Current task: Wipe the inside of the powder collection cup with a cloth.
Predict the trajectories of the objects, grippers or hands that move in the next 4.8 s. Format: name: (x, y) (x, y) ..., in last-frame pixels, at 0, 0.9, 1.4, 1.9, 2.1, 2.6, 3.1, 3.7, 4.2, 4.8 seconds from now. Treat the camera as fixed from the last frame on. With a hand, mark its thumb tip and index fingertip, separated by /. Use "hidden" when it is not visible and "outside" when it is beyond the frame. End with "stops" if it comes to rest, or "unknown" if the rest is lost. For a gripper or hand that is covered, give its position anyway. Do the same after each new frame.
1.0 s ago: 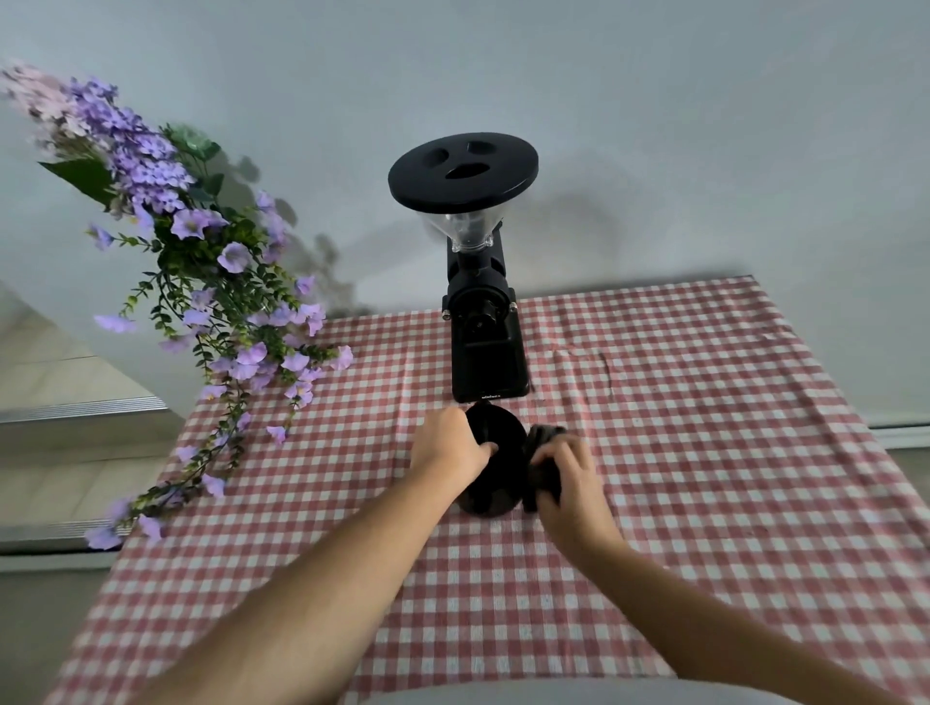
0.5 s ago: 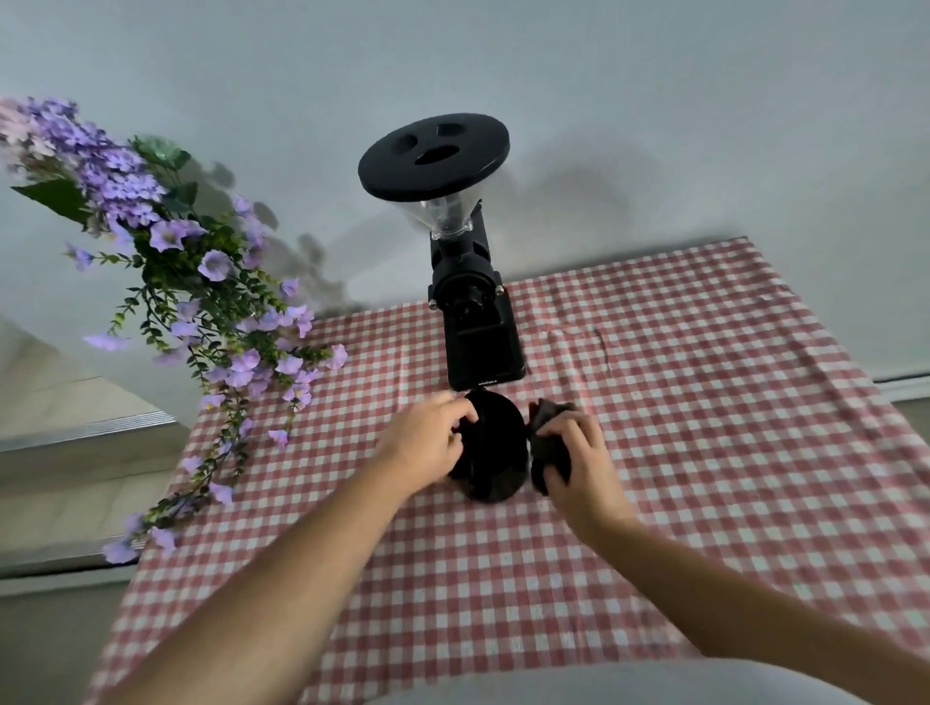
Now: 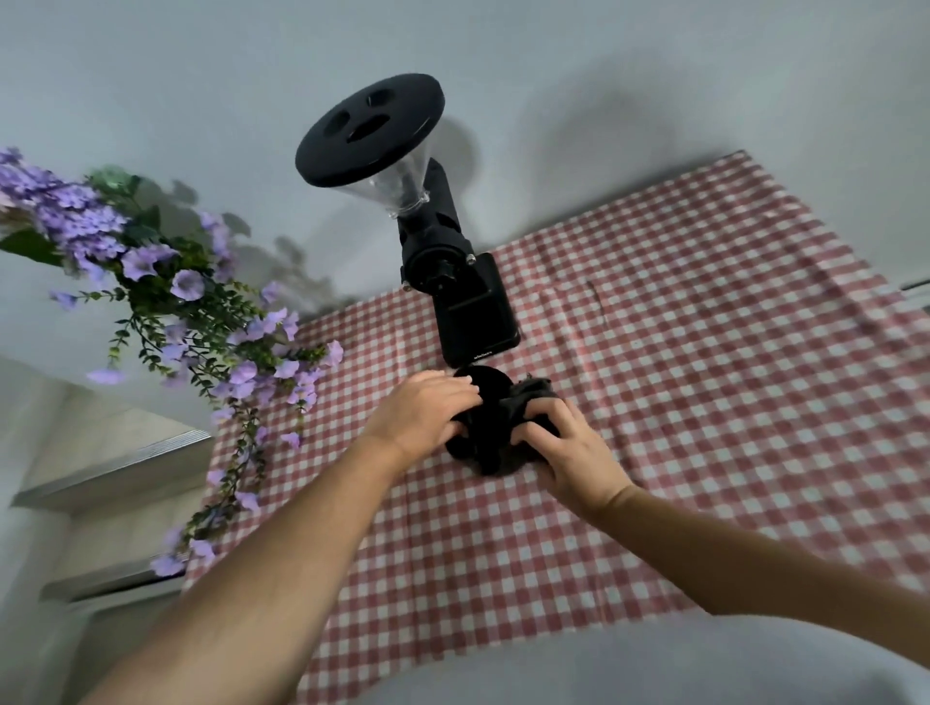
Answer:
black powder collection cup: (484, 420) (500, 411) (502, 410) (500, 409) (503, 410) (498, 407) (492, 409) (478, 415) stops
dark cloth: (532, 416) (545, 396) (551, 403) (542, 412) (550, 418) (535, 394) (524, 395) (463, 416) (486, 410) (502, 405)
left hand: (448, 438)/(474, 405) (494, 412)/(489, 381) (507, 405)/(490, 380) (491, 402)/(481, 381) (494, 401)/(478, 384) (489, 401)/(478, 388) (490, 401)/(478, 388) (454, 433)/(438, 411) (452, 430)/(443, 417) (452, 430)/(448, 419)
right hand: (529, 452)/(513, 432) (552, 418)/(537, 392) (551, 439)/(535, 414) (542, 441)/(522, 414) (552, 436)/(537, 408) (532, 408)/(523, 387) (525, 426)/(508, 395) (466, 431)/(434, 409) (492, 403)/(457, 395) (490, 395)/(462, 406)

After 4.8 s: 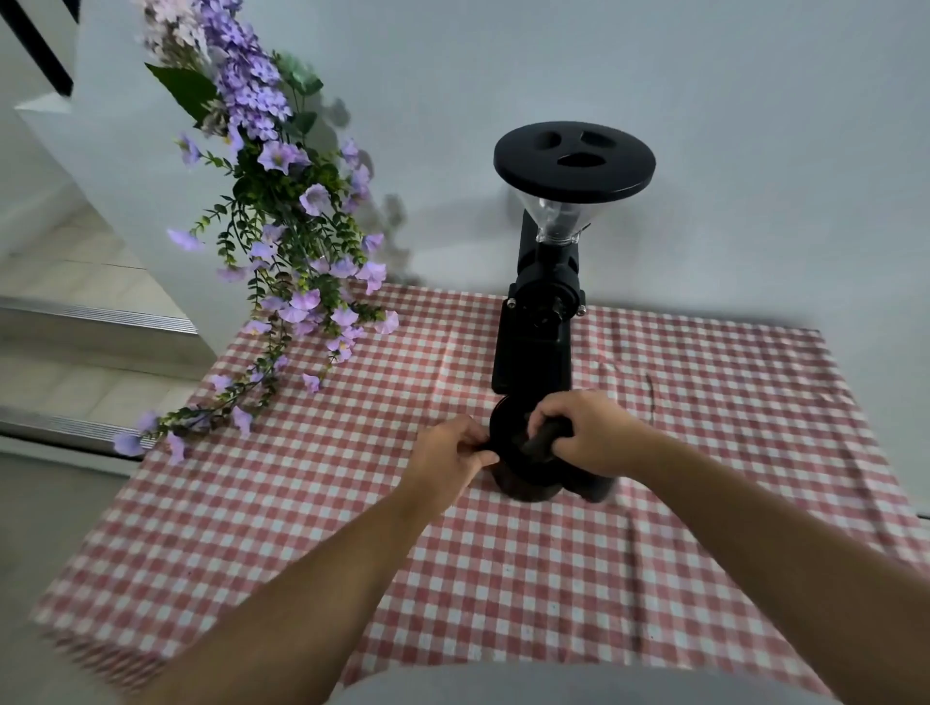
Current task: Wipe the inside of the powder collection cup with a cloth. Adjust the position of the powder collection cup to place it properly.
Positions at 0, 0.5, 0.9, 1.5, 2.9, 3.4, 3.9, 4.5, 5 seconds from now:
black powder collection cup: (525, 445) (536, 445) (536, 443) (538, 444) (537, 447) (540, 444) (539, 442) (536, 441) (534, 409)
dark cloth: (567, 456) (570, 503) (554, 498) (566, 505) (633, 525) (651, 432) (615, 474) stops
left hand: (494, 454)/(494, 441) (496, 453)/(489, 445) (499, 454)/(495, 453) (500, 453)/(491, 444) (494, 448)/(489, 436) (487, 428)/(491, 416) (485, 428)/(490, 412) (482, 425)/(484, 408) (483, 394)/(483, 377)
right hand: (557, 441)/(529, 440) (560, 490)/(550, 469) (542, 466)/(523, 448) (569, 499)/(545, 463) (638, 522)/(604, 477) (669, 459)/(662, 406) (612, 435)/(606, 420) (599, 432)/(581, 416) (594, 407)/(579, 391)

